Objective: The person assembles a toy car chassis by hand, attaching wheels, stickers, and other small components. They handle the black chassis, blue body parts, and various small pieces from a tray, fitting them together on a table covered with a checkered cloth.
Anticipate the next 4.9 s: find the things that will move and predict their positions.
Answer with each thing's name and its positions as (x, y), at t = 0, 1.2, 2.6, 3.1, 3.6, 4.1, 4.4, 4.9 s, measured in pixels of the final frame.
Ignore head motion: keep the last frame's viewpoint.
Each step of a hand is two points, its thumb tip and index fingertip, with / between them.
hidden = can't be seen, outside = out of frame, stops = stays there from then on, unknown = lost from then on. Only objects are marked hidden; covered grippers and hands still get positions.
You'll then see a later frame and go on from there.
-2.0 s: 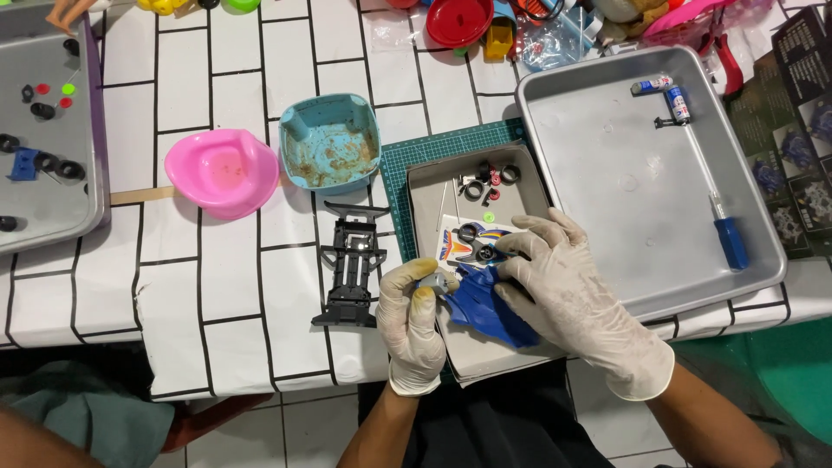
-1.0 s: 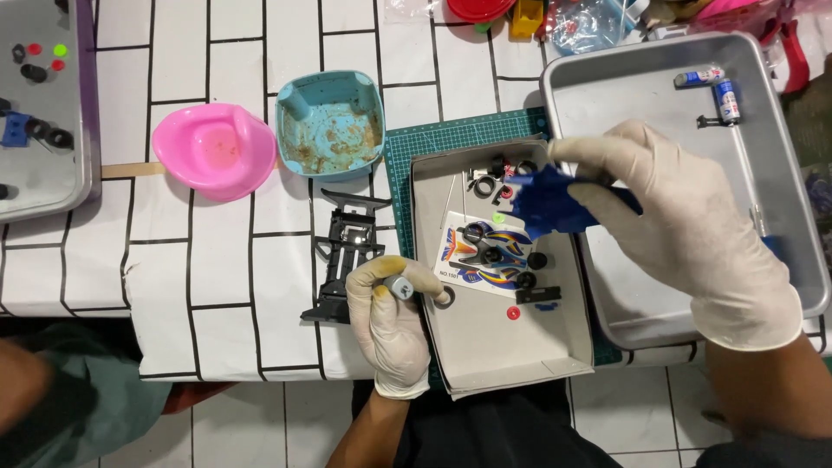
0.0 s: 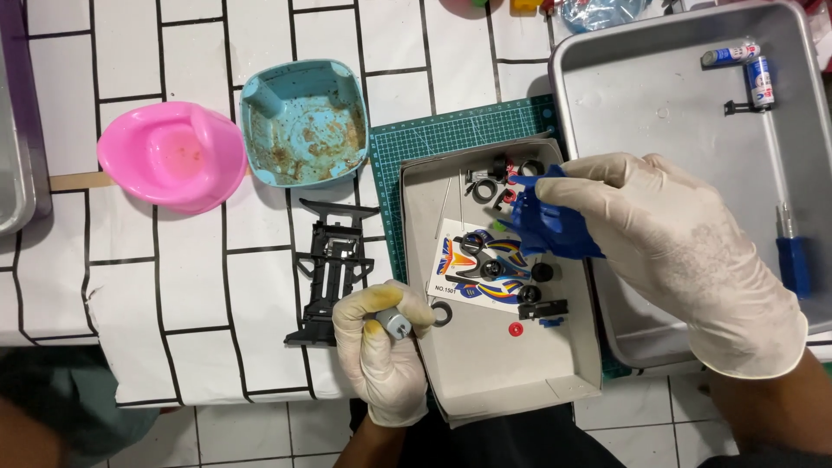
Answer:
blue car body shell: (554, 224) (500, 348) stops
small gray motor: (394, 324) (398, 322) (479, 347) (587, 304) (543, 309) (593, 319) (617, 240) (591, 216)
black car chassis: (333, 273) (333, 273) (333, 273) (333, 273) (335, 277) (427, 268) (546, 221) (519, 246)
left hand: (373, 326)/(395, 300) (374, 326)/(401, 295) (491, 369)/(479, 310) (379, 341)/(345, 298) (361, 296)/(308, 267) (455, 315)/(407, 238) (562, 280)/(514, 198) (527, 212)/(518, 170)
right hand: (602, 213)/(542, 191) (489, 314)/(467, 275) (490, 340)/(482, 316) (584, 315)/(573, 277) (536, 321)/(525, 284) (590, 326)/(560, 282) (618, 244)/(597, 205) (592, 214)/(576, 190)

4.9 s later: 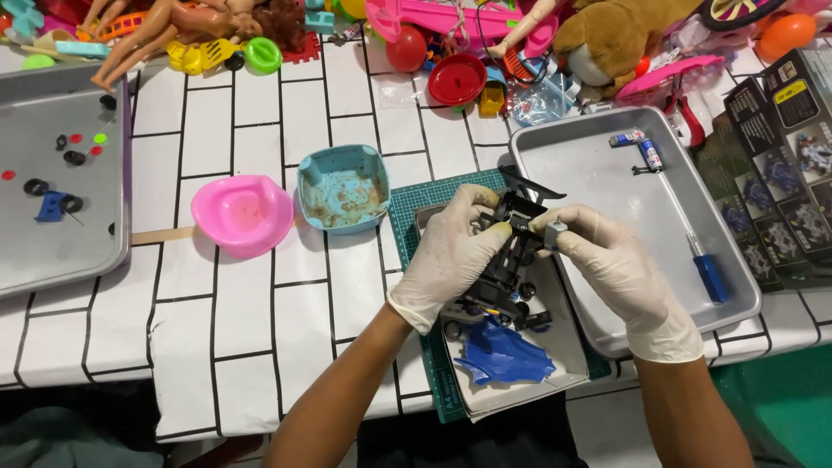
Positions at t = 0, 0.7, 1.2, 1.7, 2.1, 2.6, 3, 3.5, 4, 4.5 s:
small gray motor: (554, 234) (521, 207) (516, 211) (515, 208) (515, 208) (512, 209) (521, 212) (521, 212) (517, 215) (514, 214)
left hand: (511, 227)/(500, 204) (503, 222)/(509, 177) (501, 217)/(515, 182) (509, 210)/(513, 184) (511, 207)/(513, 186) (507, 209)/(506, 190) (503, 204)/(512, 190) (504, 211)/(512, 199) (510, 213)/(481, 169) (521, 219)/(507, 193)
right hand: (553, 232)/(541, 218) (517, 219)/(516, 190) (513, 217)/(513, 192) (518, 214)/(515, 192) (520, 210)/(519, 197) (518, 207)/(522, 208) (558, 187)/(570, 161) (511, 211)/(524, 177) (518, 212)/(535, 165) (520, 213)/(530, 173)

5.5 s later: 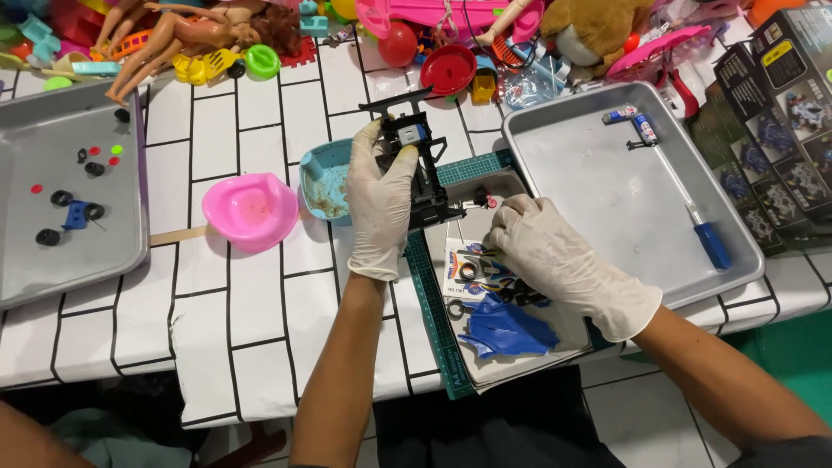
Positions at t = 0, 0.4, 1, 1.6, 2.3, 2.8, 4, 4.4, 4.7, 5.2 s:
black car chassis: (417, 164) (423, 166) (424, 167) (486, 212) (495, 208) (495, 214) stops
left hand: (411, 145)/(388, 116) (417, 146)/(394, 118) (422, 148)/(402, 122) (492, 185)/(491, 172) (516, 183)/(511, 180) (513, 190)/(506, 193) (504, 193)/(499, 203) (501, 190)/(496, 203) stops
right hand: (498, 254)/(501, 247) (482, 234)/(474, 226) (464, 231)/(481, 220) (510, 183)/(509, 178) (496, 179)/(495, 161) (507, 178)/(500, 164) (501, 179)/(498, 175) (497, 174)/(492, 175) stops

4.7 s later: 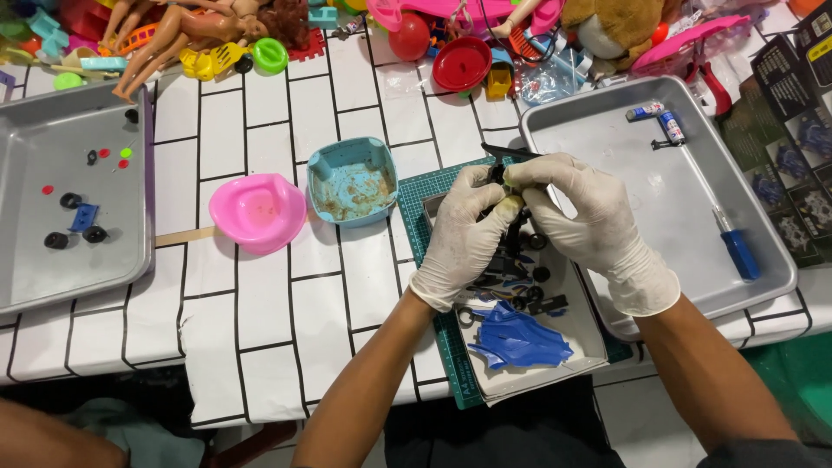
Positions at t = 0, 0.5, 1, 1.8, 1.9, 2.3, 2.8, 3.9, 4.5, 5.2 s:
black car chassis: (511, 224) (511, 224) (508, 212) (491, 204) (497, 207) (492, 206) (490, 207) (498, 205) stops
small green gear: (510, 190) (509, 191) (503, 179) (497, 167) (518, 152) (492, 174) (491, 174) (499, 177) stops
left hand: (519, 197)/(510, 214) (519, 196)/(508, 216) (515, 190)/(509, 202) (502, 181)/(496, 162) (509, 184)/(494, 158) (495, 174)/(490, 151) (491, 173)/(494, 164) (500, 184)/(495, 170) (505, 183)/(496, 166) (508, 184)/(500, 169)
right hand: (518, 181)/(508, 174) (513, 181)/(504, 177) (523, 171)/(523, 141) (506, 188)/(504, 185) (517, 181)/(516, 174) (528, 181)/(521, 173) (521, 180)/(514, 180) (519, 178)/(504, 184) (515, 175)/(509, 171) (516, 183)/(510, 180)

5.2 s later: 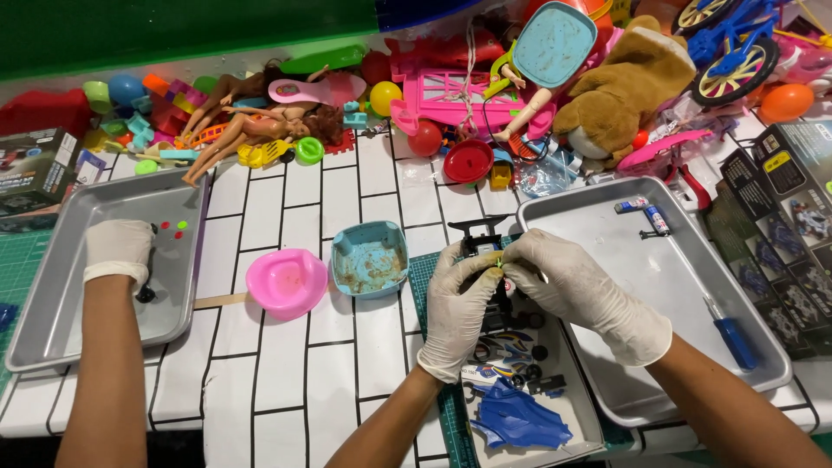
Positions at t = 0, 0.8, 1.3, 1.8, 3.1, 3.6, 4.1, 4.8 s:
small green gear: (499, 261) (498, 261) (493, 261) hidden (481, 254) (486, 255) stops
left hand: (501, 268)/(494, 254) (503, 273)/(494, 260) (499, 269)/(489, 251) (498, 271)/(488, 231) (483, 265)/(478, 236) (486, 266)/(474, 251) (470, 262)/(470, 259) (474, 266)/(474, 262)
right hand: (511, 265)/(505, 263) (511, 264)/(494, 259) (520, 259)/(513, 256) (520, 253)/(517, 249) (527, 259)/(533, 237) (517, 258)/(533, 242) (511, 262)/(530, 242) (516, 256)/(523, 238)

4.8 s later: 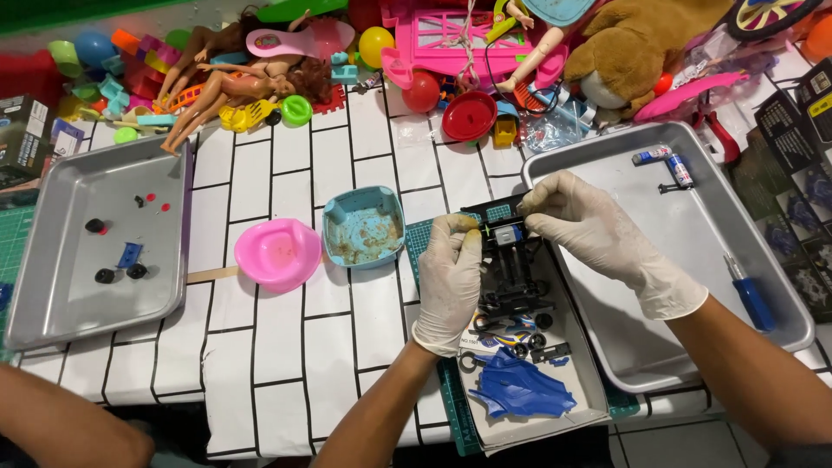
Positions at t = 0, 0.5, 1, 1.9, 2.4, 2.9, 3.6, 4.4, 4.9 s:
small gray motor: (507, 234) (510, 230) (502, 224) (499, 225) (500, 225) (472, 214) (443, 311) (475, 224) (490, 216)
black car chassis: (507, 259) (509, 256) (501, 252) (496, 252) (496, 254) (469, 242) (444, 343) (474, 255) (486, 246)
small green gear: (486, 229) (488, 228) (481, 217) (479, 215) (480, 217) (452, 208) (423, 305) (455, 219) (472, 210)
thin metal axle: (504, 224) (507, 219) (503, 212) (504, 210) (506, 210) (472, 205) (443, 301) (479, 216) (492, 208)
small black wheel: (536, 342) (536, 342) (536, 342) (536, 342) (536, 342) (536, 342) (523, 345) (526, 228) (579, 203)
left hand: (473, 234)/(473, 230) (474, 231)/(477, 221) (480, 231)/(471, 209) (472, 231)/(467, 214) (469, 227)/(465, 212) (443, 218)/(438, 200) (426, 331)/(405, 298) (454, 239)/(434, 210) (467, 231)/(459, 201)
right hand: (519, 222)/(527, 202) (521, 219)/(520, 204) (514, 213)/(521, 209) (525, 203)/(527, 215) (524, 210)/(528, 215) (522, 231)/(516, 219) (539, 349)/(530, 338) (523, 245)/(514, 217) (573, 211)/(574, 178)

